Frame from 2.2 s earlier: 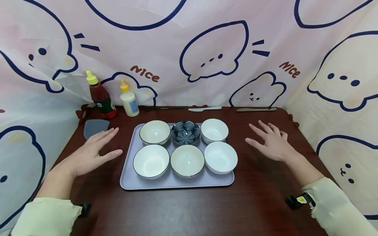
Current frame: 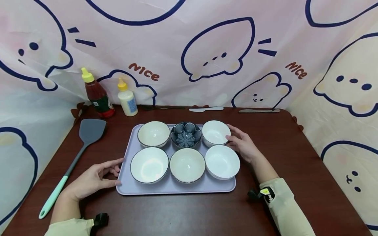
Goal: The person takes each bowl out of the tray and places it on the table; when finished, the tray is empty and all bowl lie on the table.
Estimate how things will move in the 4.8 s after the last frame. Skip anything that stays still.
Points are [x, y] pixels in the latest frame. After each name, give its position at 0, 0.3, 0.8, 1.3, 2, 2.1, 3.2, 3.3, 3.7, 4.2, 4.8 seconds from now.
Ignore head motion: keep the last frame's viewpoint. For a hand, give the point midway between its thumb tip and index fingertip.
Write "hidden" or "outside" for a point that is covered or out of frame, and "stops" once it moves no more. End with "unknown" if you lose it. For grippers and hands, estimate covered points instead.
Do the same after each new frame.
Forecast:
small white bowl with thin dark rim: [216, 133] [216, 133] [223, 128] [240, 122] [237, 125] stops
white bowl with small printed pattern: [222, 162] [222, 162] [222, 162] [222, 162] [222, 162] [222, 162] [222, 162] [222, 162] [222, 162] [222, 162] [227, 156]
right hand: [222, 130] [222, 131] [230, 126] [247, 122] [244, 125] [244, 124] [237, 134] [235, 138] [228, 147] [224, 152] [229, 147]

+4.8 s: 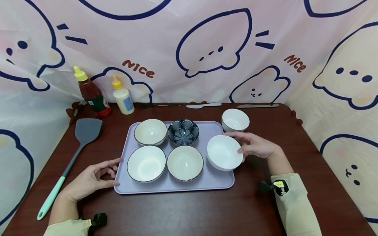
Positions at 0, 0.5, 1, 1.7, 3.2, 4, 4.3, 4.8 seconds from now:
white bowl with small printed pattern: [225, 153] [249, 136] [268, 122] [266, 121] [262, 122] stops
right hand: [227, 144] [254, 130] [275, 119] [273, 120] [272, 116] [222, 121] [203, 125] [190, 125]

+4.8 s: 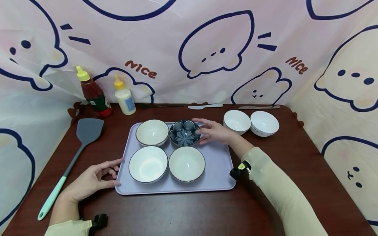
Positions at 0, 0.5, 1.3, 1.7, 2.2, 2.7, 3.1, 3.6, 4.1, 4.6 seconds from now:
dark blue flower-patterned bowl: [184, 134] [186, 133] [210, 128] [228, 141] [243, 148] [246, 148] [245, 148] [243, 147] [241, 142] [241, 142]
right hand: [191, 126] [192, 126] [218, 123] [235, 134] [250, 141] [252, 142] [250, 141] [250, 141] [252, 141] [256, 135]

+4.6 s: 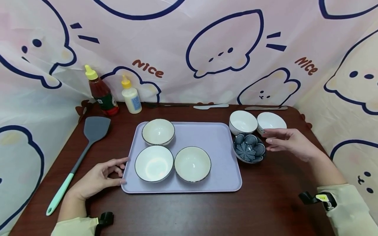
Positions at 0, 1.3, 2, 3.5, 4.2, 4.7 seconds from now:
cream bowl with dark rim: [193, 165] [193, 165] [192, 164] [216, 155] [257, 148] [284, 144]
right hand: [263, 136] [208, 148] [198, 155] [223, 146] [261, 140] [289, 138]

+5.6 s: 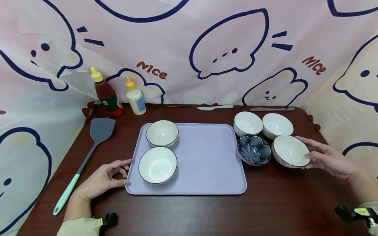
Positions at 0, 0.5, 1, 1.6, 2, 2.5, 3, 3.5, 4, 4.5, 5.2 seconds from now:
cream bowl with dark rim: [162, 134] [162, 134] [162, 134] [162, 134] [162, 134] [162, 134] [162, 134] [162, 134] [162, 133] [164, 133] [182, 132]
right hand: [297, 145] [295, 147] [299, 147] [296, 138] [270, 130] [232, 125] [198, 127] [181, 127] [169, 129] [171, 128] [190, 127]

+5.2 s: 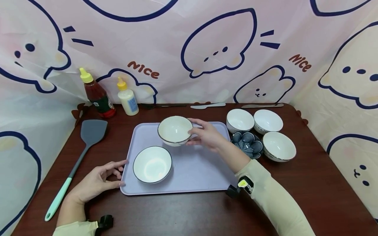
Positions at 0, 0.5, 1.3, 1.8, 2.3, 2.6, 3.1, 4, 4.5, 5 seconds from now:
cream bowl with dark rim: [175, 130] [190, 142] [224, 166] [246, 175] [257, 176] [260, 177] [258, 179] [254, 183] stops
right hand: [184, 126] [199, 136] [232, 155] [251, 162] [261, 163] [265, 165] [265, 168] [231, 148] [194, 146] [172, 149]

